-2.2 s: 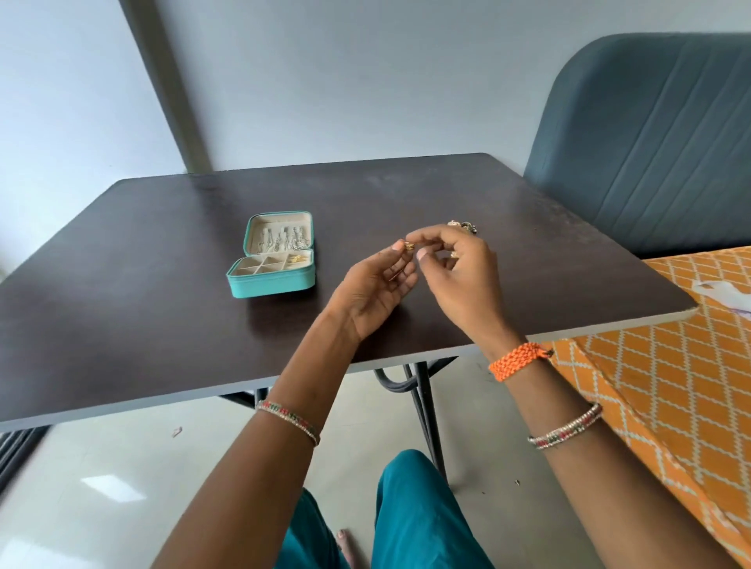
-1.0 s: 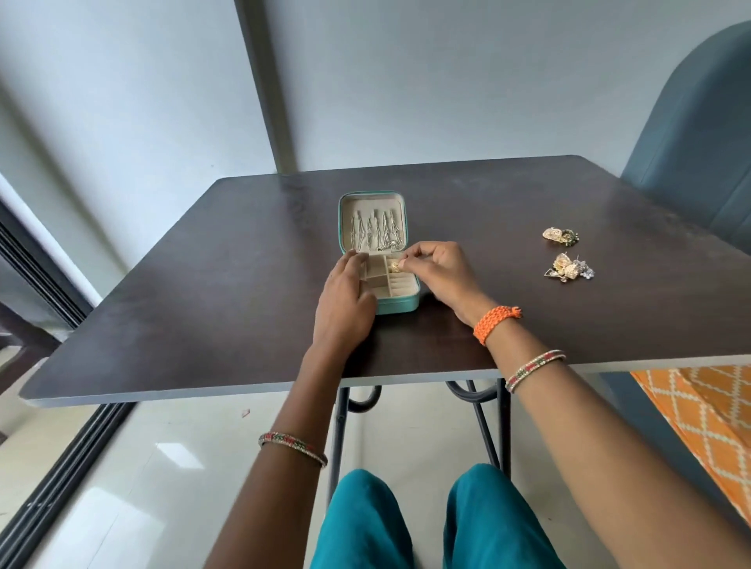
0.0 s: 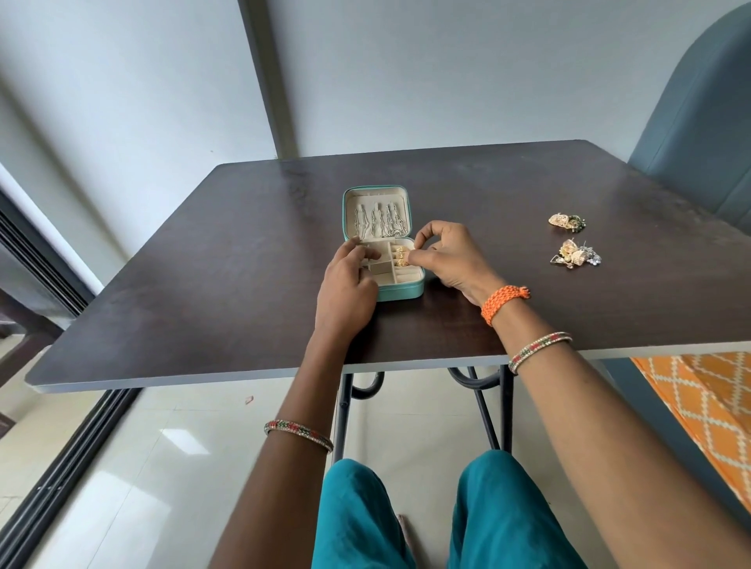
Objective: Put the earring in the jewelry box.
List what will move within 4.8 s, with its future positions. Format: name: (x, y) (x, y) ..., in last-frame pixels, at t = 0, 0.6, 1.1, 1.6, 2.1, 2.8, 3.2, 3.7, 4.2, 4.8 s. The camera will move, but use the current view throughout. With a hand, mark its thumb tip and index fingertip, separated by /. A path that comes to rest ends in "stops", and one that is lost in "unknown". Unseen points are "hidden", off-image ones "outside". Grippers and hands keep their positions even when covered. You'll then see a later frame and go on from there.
small gold earring: hidden hidden hidden hidden hidden (593, 229) (579, 242) (579, 242) (571, 239) (566, 186)
gold and green beaded earring: (576, 223) (576, 223) (576, 223) (599, 236) (614, 224) (608, 245) hidden hidden hidden hidden
rose gold bell earring: (560, 219) (560, 219) (560, 219) (555, 222) (551, 225) (553, 228) (552, 227) (551, 231) stops
left hand: (361, 270)/(378, 255) (368, 264)/(369, 255) (532, 228)/(526, 211) (536, 229)/(535, 226) (527, 228)/(542, 225) (527, 231)/(548, 227) (533, 228)/(548, 226) (548, 227)/(553, 227) (546, 227)/(549, 229) (495, 198)/(514, 192)
right hand: (406, 259)/(416, 249) (474, 237)/(480, 238) (602, 226)/(588, 216) (620, 234)/(588, 230) (592, 233)/(584, 221) (611, 235)/(600, 199) (586, 239)/(588, 239) (590, 226)/(589, 233) (576, 236)/(576, 242) (559, 190)/(558, 194)

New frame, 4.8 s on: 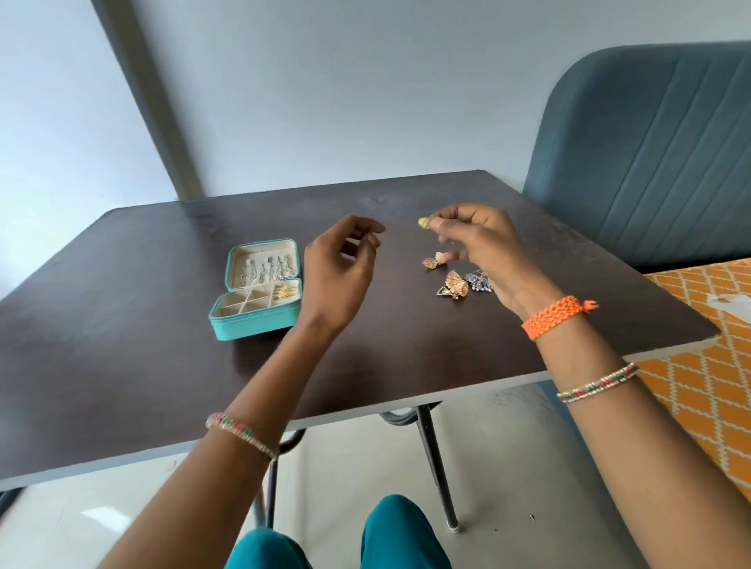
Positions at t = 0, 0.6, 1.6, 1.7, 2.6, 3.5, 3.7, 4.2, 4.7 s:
teal jewelry box: (258, 290) (268, 285) (269, 287) (270, 287) (270, 286) (262, 279) (254, 273) (262, 288) (262, 288)
small gold earring: (424, 222) (287, 287) (285, 303) (287, 303) (286, 309) (286, 292) stops
rose gold bell earring: (456, 284) (456, 284) (456, 284) (456, 284) (456, 284) (456, 284) (456, 284) (456, 284) (450, 270)
left hand: (359, 237)/(377, 230) (231, 310)/(237, 281) (226, 311)/(246, 294) (225, 313)/(246, 294) (226, 312)/(246, 294) (255, 309)/(265, 298) (286, 310)/(294, 293) (439, 276)/(418, 259) (440, 277)/(442, 259)
right hand: (422, 225)/(418, 229) (285, 288)/(289, 300) (280, 303)/(297, 317) (279, 305)/(299, 318) (290, 306)/(295, 300) (328, 313)/(330, 310) (374, 314)/(375, 311) (487, 288)/(493, 275) (499, 288)/(490, 288)

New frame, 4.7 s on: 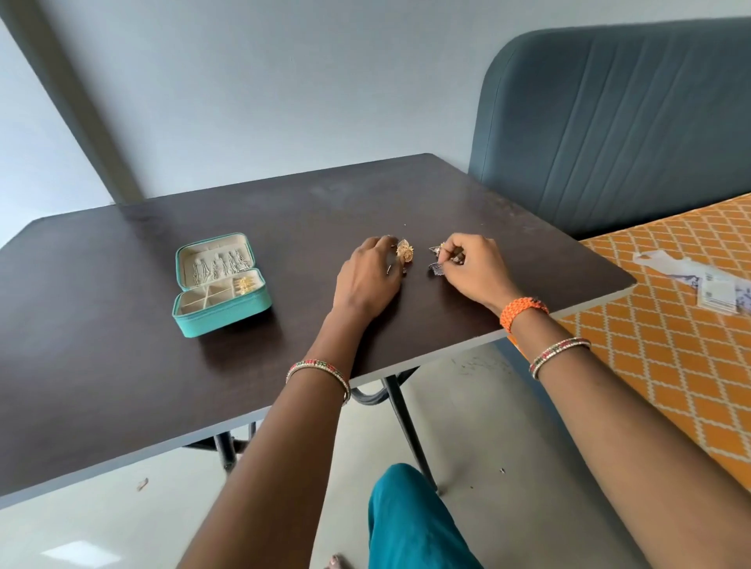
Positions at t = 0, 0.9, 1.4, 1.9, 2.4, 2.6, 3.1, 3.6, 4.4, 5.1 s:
silver dangling earring: (438, 269) (445, 273) (464, 264) (452, 268) (420, 276) (411, 268) (416, 278) (406, 277) (380, 287) (389, 293)
silver dangling earring: hidden hidden hidden hidden hidden (426, 285) (427, 286) (429, 287) (413, 292) (401, 284)
left hand: (396, 258)/(397, 242) (431, 273)/(418, 263) (422, 259)/(414, 259) (414, 249)/(413, 251) (409, 253)/(410, 254) (393, 245)/(396, 251) (409, 259)/(408, 253) (390, 254)/(391, 247) (375, 258)/(379, 252) (392, 267)/(398, 260)
right hand: (452, 264)/(443, 264) (439, 251)/(434, 250) (459, 237)/(462, 229) (442, 251)/(445, 220) (409, 267)/(418, 230) (412, 270)/(417, 235) (413, 270)/(419, 227) (412, 271)/(416, 222) (420, 287)/(424, 292) (410, 255)/(413, 272)

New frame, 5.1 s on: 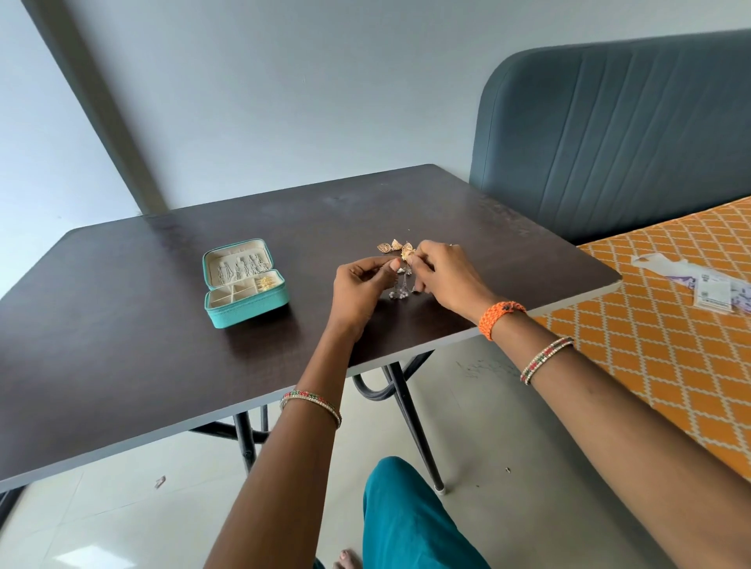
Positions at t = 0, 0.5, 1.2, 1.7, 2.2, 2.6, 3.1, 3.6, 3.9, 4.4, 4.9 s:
teal jewelry box: (244, 284) (244, 284) (244, 284) (244, 284) (244, 284) (221, 273) (211, 266) stops
silver dangling earring: (394, 289) (394, 291) (382, 291) (345, 277) (336, 312) (329, 287) (326, 265) stops
silver dangling earring: (405, 280) (403, 278) (416, 262) (391, 261) (345, 307) (340, 286) (336, 263) stops
triangular earring: (437, 253) (437, 253) (437, 253) (437, 253) (437, 253) (437, 253) (437, 253) (437, 253) (437, 253) (438, 253) (432, 272)
left hand: (397, 265)/(402, 259) (390, 266)/(395, 262) (378, 262)/(380, 259) (343, 246)/(353, 240) (329, 285)/(339, 289) (324, 266)/(328, 266) (313, 253)/(319, 249) (299, 229)/(309, 225) (389, 240)/(397, 240) (404, 263)/(411, 257) (404, 275)/(404, 271)
right hand: (412, 255)/(416, 270) (409, 252)/(409, 260) (405, 228)/(402, 239) (380, 217)/(381, 228) (345, 280)/(342, 278) (334, 264)/(329, 263) (334, 247)/(331, 248) (377, 234)/(358, 228) (463, 240)/(450, 237) (444, 256)/(437, 250) (438, 265)/(430, 268)

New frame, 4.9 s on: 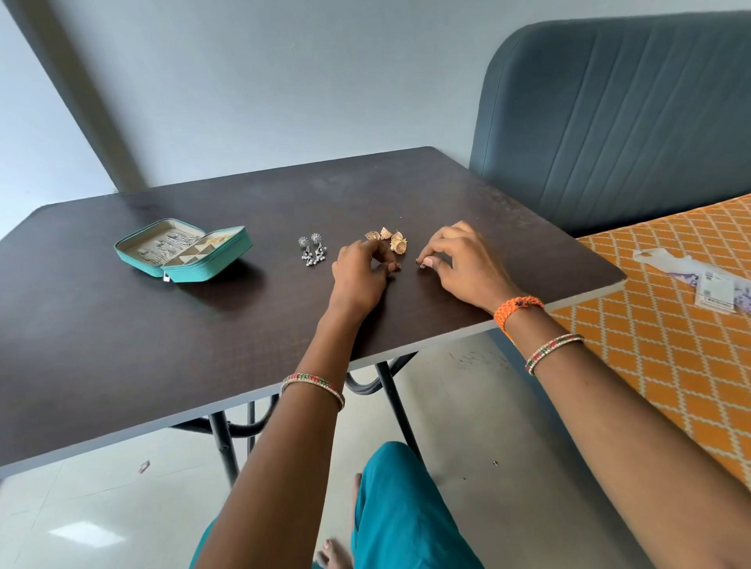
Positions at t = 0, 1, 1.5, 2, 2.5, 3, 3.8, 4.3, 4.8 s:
teal jewelry box: (183, 251) (183, 251) (183, 251) (183, 251) (183, 251) (183, 251) (188, 254) (195, 253) (215, 250)
triangular earring: (391, 271) (341, 275) (325, 282) (308, 291) (291, 299) (279, 306) (263, 315) stops
triangular earring: (422, 264) (385, 284) (341, 291) (312, 296) (300, 302) (291, 313) stops
left hand: (393, 267)/(393, 263) (339, 274)/(342, 270) (298, 275)/(308, 281) (290, 284)/(295, 282) (288, 301)/(282, 300) (269, 313)/(279, 301) (263, 301)/(256, 309) stops
right hand: (430, 257)/(421, 260) (375, 266)/(380, 266) (335, 286)/(323, 280) (313, 288)/(305, 253) (295, 297)/(296, 244) (292, 308)/(289, 251) (246, 261)/(235, 259) (212, 287)/(225, 281) (257, 243)/(257, 250)

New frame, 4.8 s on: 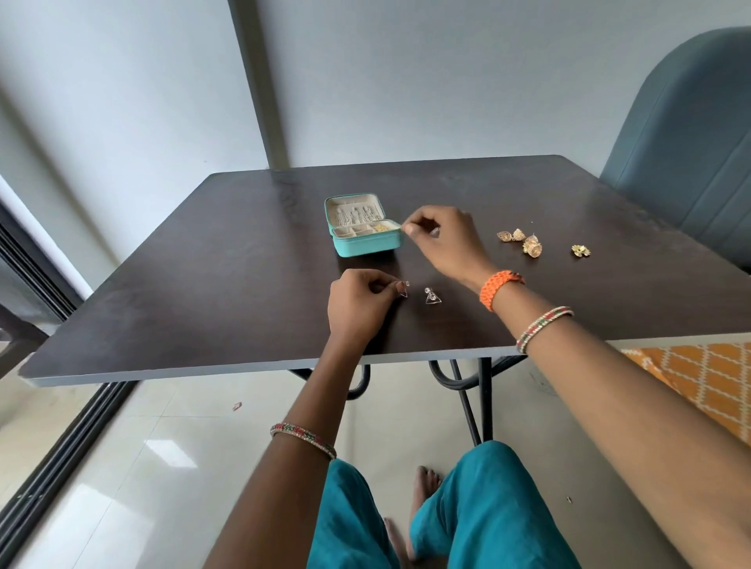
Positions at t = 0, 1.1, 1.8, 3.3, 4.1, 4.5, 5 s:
gold and green beaded earring: (577, 250) hidden hidden (510, 234) (516, 240) (520, 241) (508, 314)
gold and green beaded earring: (586, 252) hidden hidden (535, 242) (552, 238) (548, 239) (520, 306)
left hand: (403, 282)/(398, 283) (458, 261)/(465, 255) (520, 242)/(527, 238) (510, 230)/(509, 240) (514, 236)/(518, 235) (517, 236)/(520, 236) (509, 301)/(505, 303)
right hand: (409, 226)/(406, 233) (570, 255)/(566, 256) (577, 249)/(570, 253) (536, 245)/(543, 238) (557, 237)/(546, 227) (550, 234)/(548, 227) (517, 296)/(514, 290)

